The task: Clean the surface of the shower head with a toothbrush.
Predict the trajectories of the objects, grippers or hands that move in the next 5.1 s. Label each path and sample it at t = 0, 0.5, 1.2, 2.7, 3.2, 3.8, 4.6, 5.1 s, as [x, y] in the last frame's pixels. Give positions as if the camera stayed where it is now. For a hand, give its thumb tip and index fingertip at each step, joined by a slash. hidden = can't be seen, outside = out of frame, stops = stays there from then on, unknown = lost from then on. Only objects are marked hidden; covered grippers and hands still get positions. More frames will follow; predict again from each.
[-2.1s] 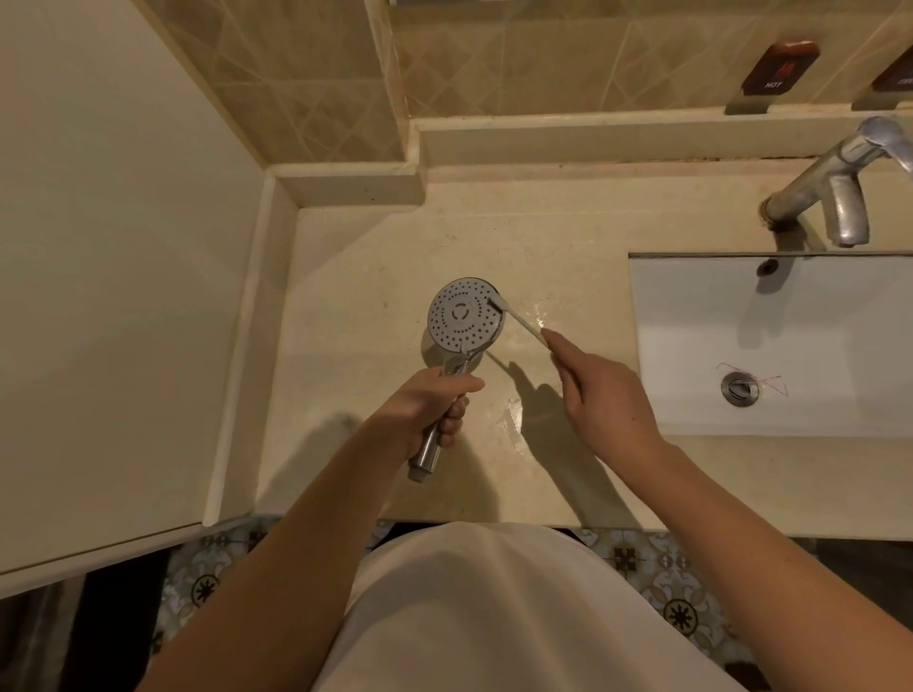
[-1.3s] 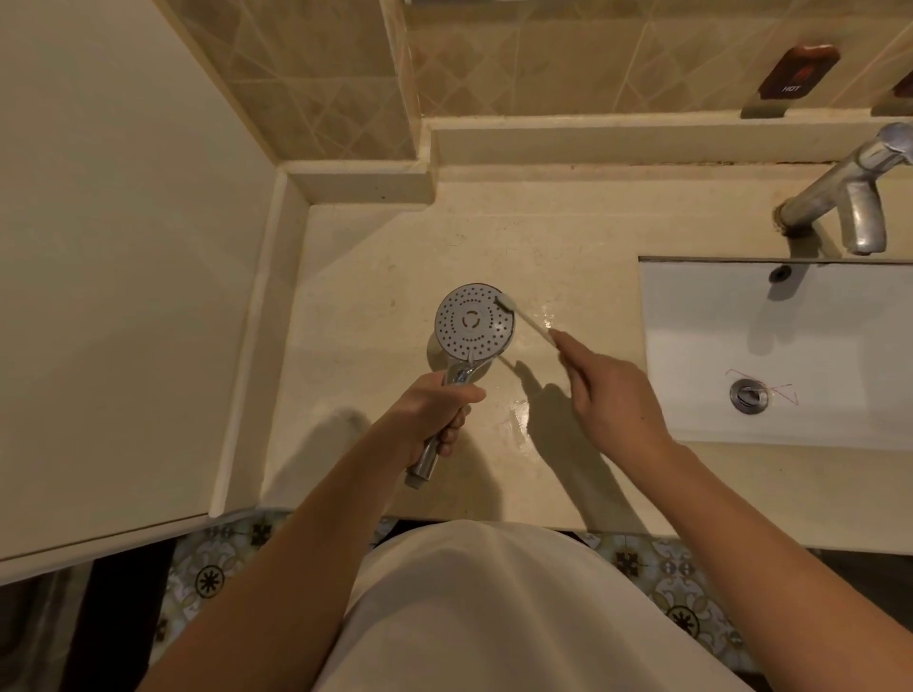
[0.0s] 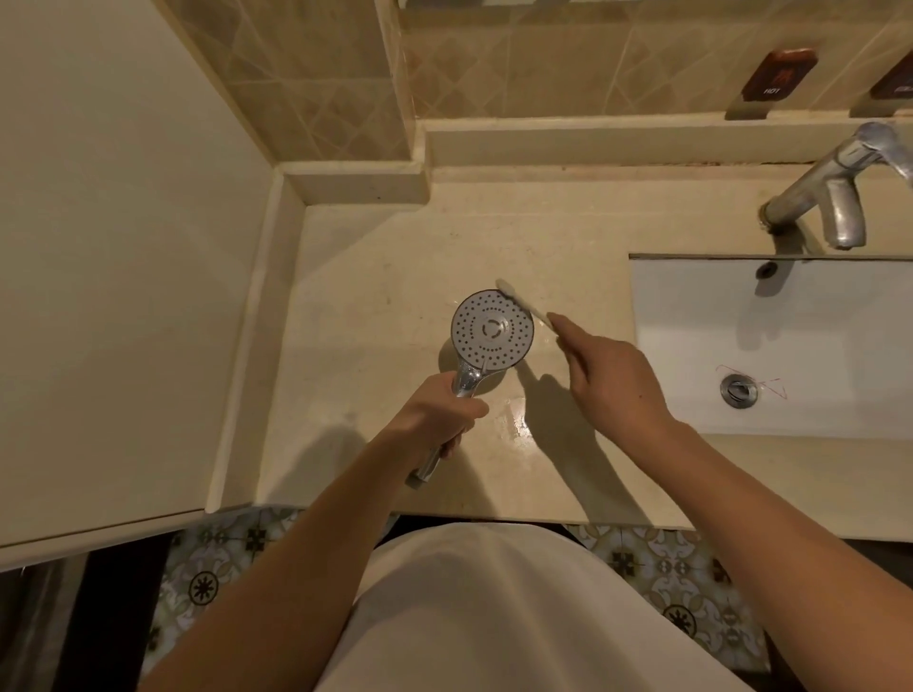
chrome handheld shower head: [484, 347] [486, 347] [490, 353] [500, 353] [502, 351] [503, 353] [496, 355] [492, 355]
white toothbrush with dark bristles: [544, 320] [535, 321] [496, 372] [514, 367] [531, 356] [548, 324] [533, 358] [527, 363]
left hand: [478, 409]/[474, 405] [473, 406]/[470, 403] [477, 405]/[473, 403] [486, 404]/[486, 400] [491, 397]/[488, 395] [491, 397]/[489, 393] [487, 403]/[482, 408] [484, 403]/[480, 408]
right hand: [564, 344]/[549, 311] [559, 346]/[540, 312] [526, 395]/[499, 362] [545, 381]/[519, 357] [562, 380]/[538, 349] [572, 346]/[549, 319] [568, 380]/[543, 351] [565, 380]/[535, 356]

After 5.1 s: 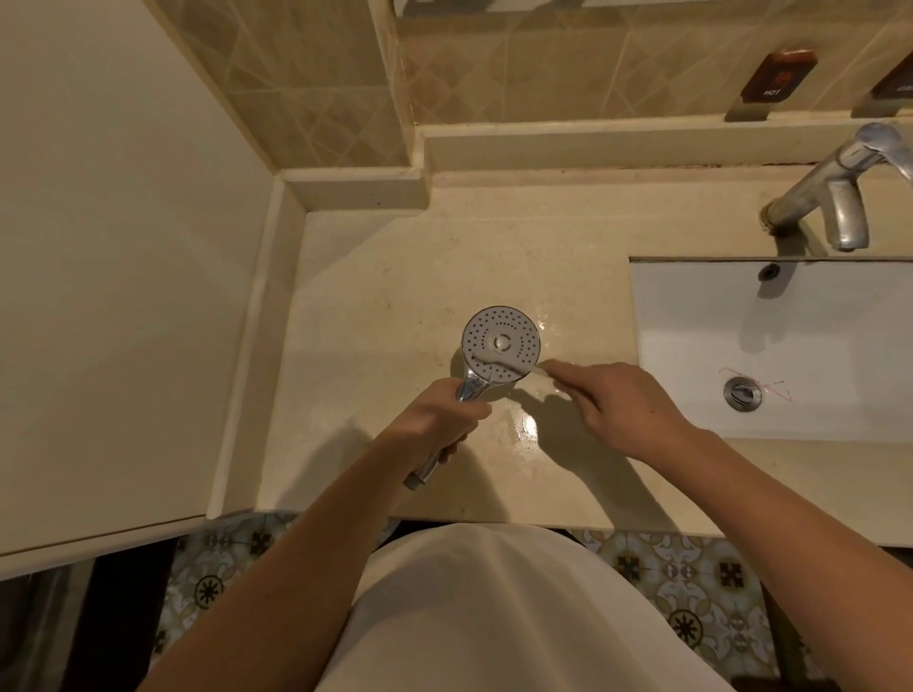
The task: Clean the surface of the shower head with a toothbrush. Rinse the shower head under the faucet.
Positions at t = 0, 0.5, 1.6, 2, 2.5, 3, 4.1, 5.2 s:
chrome handheld shower head: [491, 360] [484, 355] [478, 346] [476, 348] [485, 351] [480, 354] [473, 342] [438, 356]
white toothbrush with dark bristles: [525, 368] [531, 353] [532, 355] [537, 357] [546, 335] [498, 370] [567, 343] [515, 387]
left hand: [483, 408]/[479, 413] [490, 402]/[478, 410] [483, 396]/[475, 400] [474, 399]/[472, 400] [479, 403]/[473, 404] [478, 404]/[474, 406] [463, 392]/[467, 382] [435, 405]/[430, 409]
right hand: [564, 385]/[533, 362] [565, 366]/[540, 347] [562, 373]/[543, 359] [566, 376]/[548, 357] [565, 354]/[545, 339] [525, 385]/[505, 365] [578, 353]/[573, 362] [515, 405]/[529, 421]

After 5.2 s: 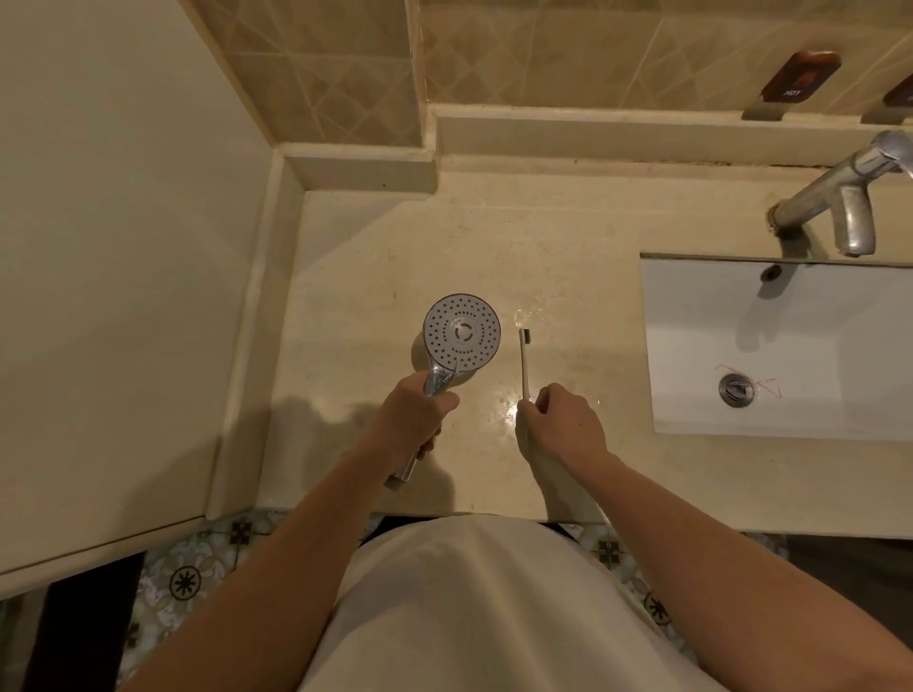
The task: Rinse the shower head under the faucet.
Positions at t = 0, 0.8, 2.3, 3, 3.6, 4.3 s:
chrome handheld shower head: [454, 351] [760, 335] [827, 304] [825, 303] [812, 297] [805, 298]
left hand: [450, 401]/[445, 406] [762, 380]/[751, 385] [831, 351]/[828, 350] [828, 348]/[825, 347] [806, 344]/[807, 340] [804, 347]/[798, 344]
right hand: [529, 402]/[541, 417] [845, 350]/[834, 356] outside/[899, 138] outside/[895, 159] [911, 217]/[897, 162] [911, 215]/[891, 167]

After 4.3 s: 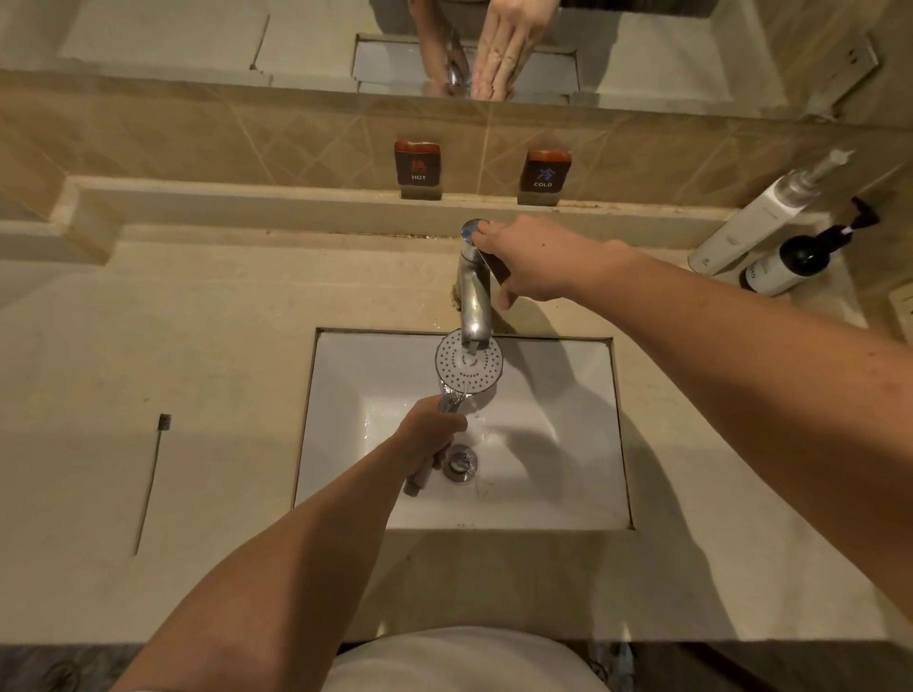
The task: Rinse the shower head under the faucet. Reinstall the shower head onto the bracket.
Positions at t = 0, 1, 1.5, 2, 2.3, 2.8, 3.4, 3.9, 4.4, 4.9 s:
chrome handheld shower head: [464, 377] [461, 366] [454, 390] [462, 415] [495, 479] [658, 629] hidden hidden hidden hidden
chrome faucet lever: [484, 240] [484, 243] [488, 246] [491, 258] [491, 258] [491, 258] hidden hidden hidden hidden
left hand: [457, 429]/[459, 424] [456, 417]/[459, 414] [452, 442]/[448, 439] [475, 480]/[458, 477] [472, 546]/[474, 536] [598, 683]/[580, 672] unknown
right hand: [505, 302]/[483, 254] [507, 310]/[481, 251] [513, 297]/[482, 250] [548, 450]/[545, 410] [539, 544]/[555, 510] outside outside unknown

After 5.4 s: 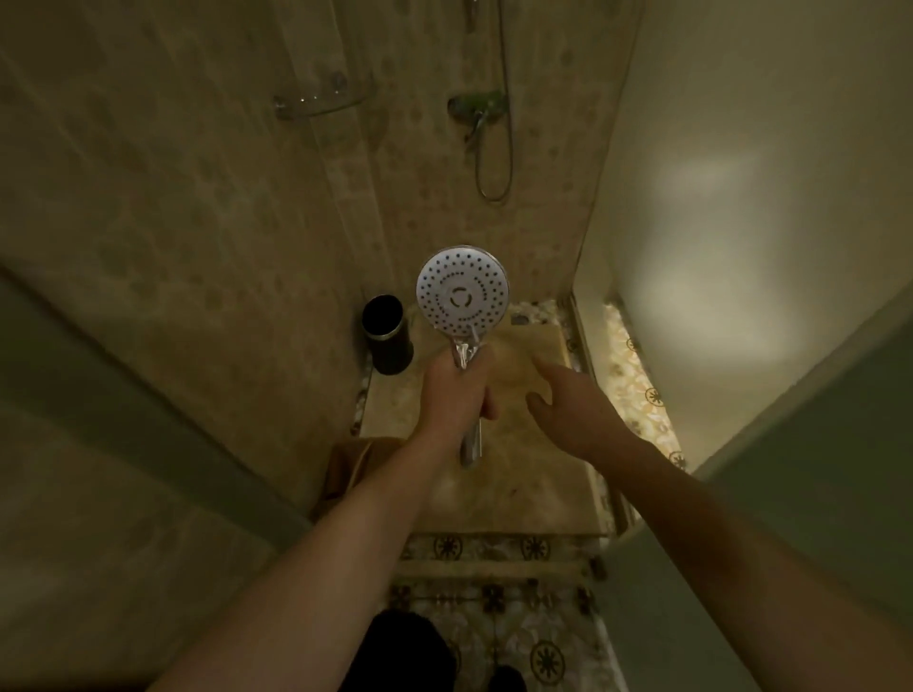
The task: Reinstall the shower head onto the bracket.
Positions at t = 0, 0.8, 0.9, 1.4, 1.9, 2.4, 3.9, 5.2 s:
chrome handheld shower head: [464, 315] [466, 86] [467, 67] outside outside outside outside outside
metal shower hose: [509, 114] [509, 114] [509, 114] [509, 114] [509, 114] outside outside [479, 62]
left hand: [484, 350]/[485, 373] [482, 108]/[471, 119] [484, 89]/[474, 101] outside outside outside outside outside
right hand: [528, 394]/[537, 355] [497, 152]/[504, 132] [499, 132]/[505, 113] outside outside outside outside [462, 32]/[459, 34]

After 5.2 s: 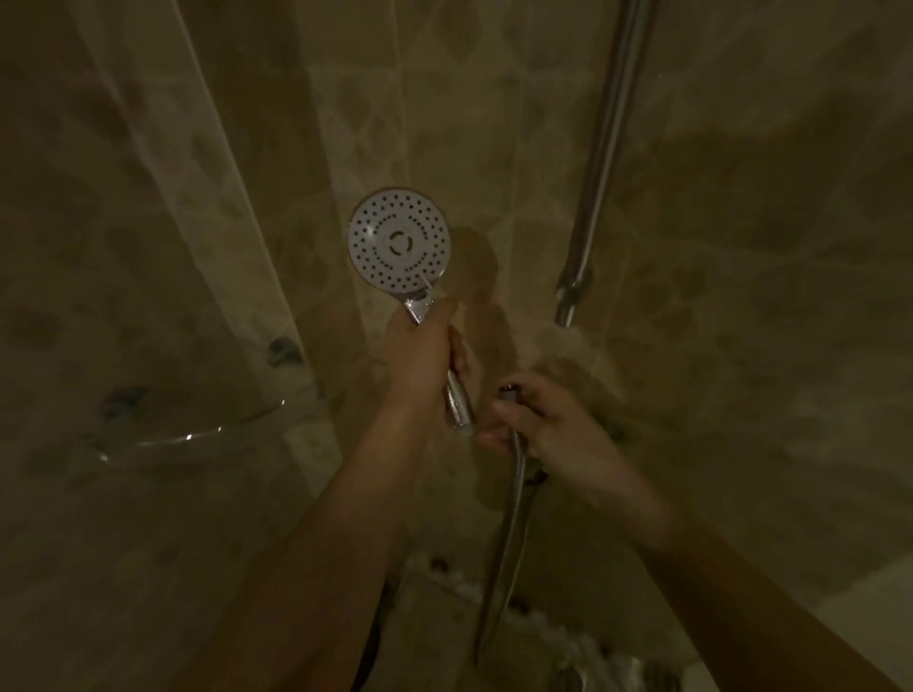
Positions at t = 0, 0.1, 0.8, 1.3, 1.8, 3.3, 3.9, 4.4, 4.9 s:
chrome handheld shower head: [407, 267] [384, 298] [316, 421] [336, 414] [350, 420] [337, 420] [368, 390] [390, 380] [355, 395]
metal shower hose: [514, 507] [502, 544] [543, 665] [508, 650] [534, 672] [527, 658] [498, 634] [527, 645] [494, 653]
left hand: [451, 305]/[457, 324] [433, 333]/[436, 344] [379, 430]/[381, 442] [405, 420]/[391, 447] [396, 431]/[405, 451] [415, 433]/[397, 457] [422, 403]/[422, 418] [435, 409]/[431, 423] [435, 414]/[419, 435]
right hand: [496, 405]/[490, 402] [474, 437]/[470, 439] [432, 530]/[445, 533] [421, 538]/[454, 545] [440, 539]/[452, 557] [424, 557]/[445, 566] [434, 520]/[448, 539] [441, 515]/[459, 533] [411, 552]/[454, 553]

